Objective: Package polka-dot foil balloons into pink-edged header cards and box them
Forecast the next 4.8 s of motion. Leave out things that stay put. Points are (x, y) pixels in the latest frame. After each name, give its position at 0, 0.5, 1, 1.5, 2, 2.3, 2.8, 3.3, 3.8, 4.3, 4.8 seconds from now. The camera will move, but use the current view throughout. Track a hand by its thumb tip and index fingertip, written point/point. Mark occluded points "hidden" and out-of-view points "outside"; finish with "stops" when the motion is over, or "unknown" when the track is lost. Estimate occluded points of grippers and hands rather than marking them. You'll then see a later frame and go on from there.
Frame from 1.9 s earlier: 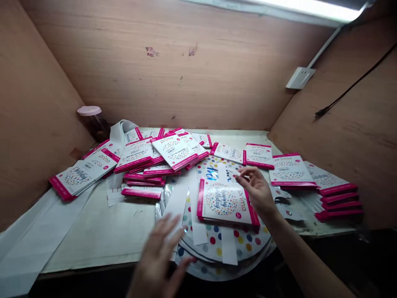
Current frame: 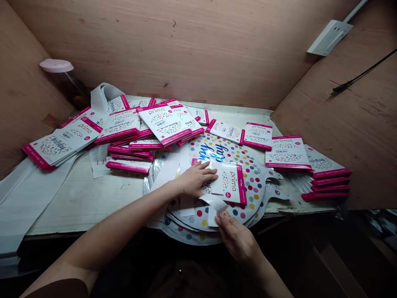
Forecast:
white paper band: (215, 209) (218, 180) (222, 175) (224, 171) (225, 176) (219, 185) (215, 185) (214, 183) (212, 183) (215, 183) (215, 181)
left hand: (207, 197)/(218, 179) (214, 183)/(220, 177) (216, 189)/(221, 166) (216, 189)/(218, 180) (216, 183)/(212, 181) (213, 181)/(215, 173) (211, 181)/(217, 169) (210, 178)/(219, 172) (212, 179)/(220, 176) (211, 179)/(220, 172) (211, 180)/(219, 173)
right hand: (225, 229)/(221, 219) (222, 182)/(234, 160) (230, 174)/(233, 164) (235, 167)/(238, 163) (236, 168)/(236, 165) (221, 174)/(219, 173) (217, 176)/(212, 173) (221, 192)/(217, 185) (222, 185)/(217, 187) (221, 177)/(220, 181) (223, 169)/(223, 173)

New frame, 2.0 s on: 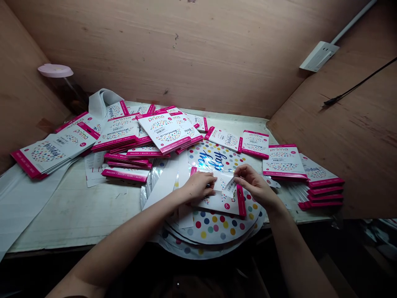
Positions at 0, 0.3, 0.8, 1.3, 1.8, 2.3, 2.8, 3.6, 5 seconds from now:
white paper band: (223, 184) (218, 192) (215, 192) (216, 192) (213, 192) (216, 192) (217, 191) (217, 191) hidden
left hand: (215, 192)/(211, 190) (213, 190)/(215, 182) (211, 190)/(217, 177) (210, 187)/(219, 181) (212, 188)/(219, 185) (210, 188)/(219, 180) (210, 189)/(218, 181) (214, 187)/(219, 177) (219, 197)/(218, 176)
right hand: (236, 178)/(236, 175) (220, 183)/(219, 182) (216, 185)/(212, 182) (221, 201)/(217, 195) (221, 195)/(217, 197) (221, 186)/(220, 190) (223, 179)/(223, 182) (224, 180)/(224, 184) (249, 217)/(244, 213)

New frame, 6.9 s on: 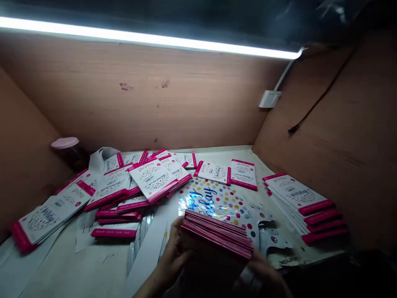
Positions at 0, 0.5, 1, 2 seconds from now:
stack of pink-edged balloon packets: (216, 247) (183, 239) (177, 245) hidden
banded bundle of balloon packets: (218, 225) (197, 234) (193, 240) hidden
small bundle of balloon packets: (243, 174) (242, 173) (241, 187) hidden
left hand: (196, 249)/(192, 225) (173, 223)/(185, 221) (175, 224)/(190, 227) unknown
right hand: (251, 229)/(230, 215) (239, 173)/(256, 175) (251, 185)/(254, 183) (217, 166)/(218, 166)

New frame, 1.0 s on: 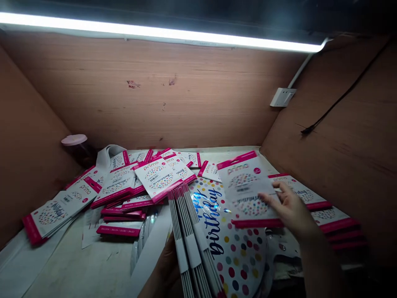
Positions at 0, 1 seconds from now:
thin bundle of balloon packets: (210, 171) (221, 178)
right hand: (261, 190)/(264, 187) (223, 167)/(224, 166)

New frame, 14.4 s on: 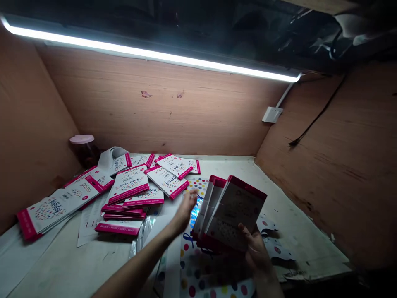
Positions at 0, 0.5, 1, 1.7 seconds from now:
handful of pink-edged balloon packets: (233, 215) (239, 218) (240, 220) (236, 230)
pink-edged balloon packet: (176, 166) (176, 163) (180, 159) (229, 197)
left hand: (193, 189)/(192, 188) (183, 160)/(171, 159) (179, 151)/(176, 150) (224, 241)/(212, 204)
right hand: (241, 222)/(243, 208) (247, 230)/(242, 214) (247, 226)/(248, 215) (233, 244)/(250, 217)

